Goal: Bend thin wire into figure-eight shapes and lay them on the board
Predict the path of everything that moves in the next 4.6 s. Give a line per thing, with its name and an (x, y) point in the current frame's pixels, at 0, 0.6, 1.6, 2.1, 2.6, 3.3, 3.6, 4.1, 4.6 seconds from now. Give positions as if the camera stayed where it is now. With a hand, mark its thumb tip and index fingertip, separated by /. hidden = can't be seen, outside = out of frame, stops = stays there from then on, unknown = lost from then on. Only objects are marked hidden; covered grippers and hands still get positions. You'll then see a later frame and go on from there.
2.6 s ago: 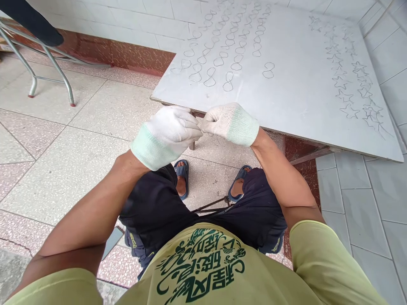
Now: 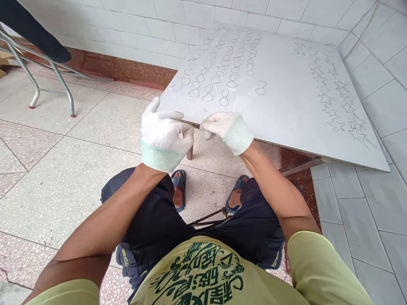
left hand: (188, 129)/(189, 139) (189, 123)/(194, 126) (191, 135)/(191, 139) (194, 133)/(193, 139) (196, 131)/(193, 138) (192, 128)/(195, 136) (191, 129)/(191, 136) (192, 125)/(191, 131) (199, 134)/(197, 139)

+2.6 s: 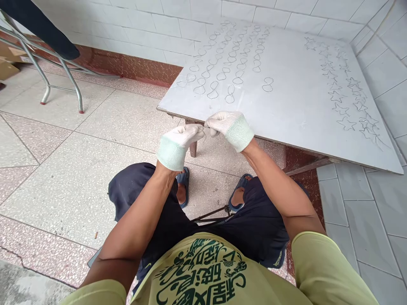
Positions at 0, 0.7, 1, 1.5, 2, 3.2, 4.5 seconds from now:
left hand: (202, 128)/(199, 135) (198, 125)/(201, 133) (197, 125)/(197, 133) (198, 122)/(196, 128) (205, 131)/(202, 136) (203, 133)/(206, 138) (204, 137)/(209, 143)

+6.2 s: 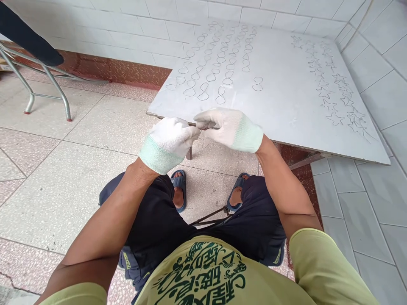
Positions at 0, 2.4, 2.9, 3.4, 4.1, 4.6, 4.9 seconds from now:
thin metal wire: (198, 128) (202, 129) (197, 129) (196, 139) (196, 143) (196, 145) (196, 141)
left hand: (192, 134)/(195, 142) (191, 137)/(199, 130) unknown
right hand: (205, 132)/(191, 126) (201, 124)/(202, 133) (202, 124)/(203, 133) (196, 126)/(197, 135) (197, 143)/(191, 143) (192, 139)/(194, 143) (195, 131)/(195, 136)

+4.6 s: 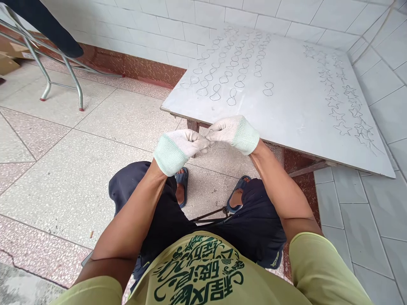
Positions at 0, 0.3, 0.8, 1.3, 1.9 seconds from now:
thin metal wire: (207, 141) (206, 138) (205, 131) (208, 134) (206, 126)
left hand: (210, 143)/(205, 152) (208, 137)/(204, 145) (195, 121)/(200, 134) (209, 136)/(204, 141) (200, 128)/(197, 132)
right hand: (203, 135)/(205, 140) (206, 129)/(205, 133) (210, 127)/(210, 132) (203, 127)/(207, 133) (212, 122)/(215, 129)

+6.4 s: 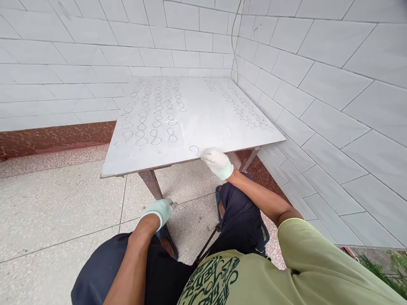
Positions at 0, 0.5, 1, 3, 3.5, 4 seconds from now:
thin looped metal wire: (197, 152) (170, 142) (161, 151) (166, 155) (168, 172) (171, 168)
right hand: (203, 156)/(198, 160) (175, 140)/(177, 147) (163, 143)/(170, 147) (171, 153)/(181, 156) (163, 152)/(172, 159) (160, 152)/(168, 157)

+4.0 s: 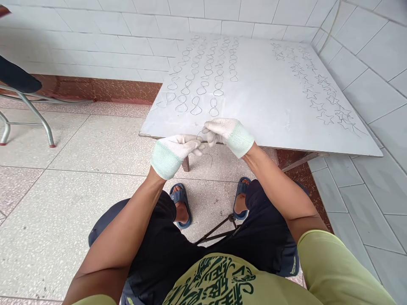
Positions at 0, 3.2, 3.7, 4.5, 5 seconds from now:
thin looped metal wire: (204, 146) (202, 145) (201, 146) (193, 143) (197, 143)
right hand: (197, 123)/(203, 132) (204, 142)/(202, 145) (204, 148)/(202, 150) (199, 146)/(193, 136) (198, 136)/(200, 142)

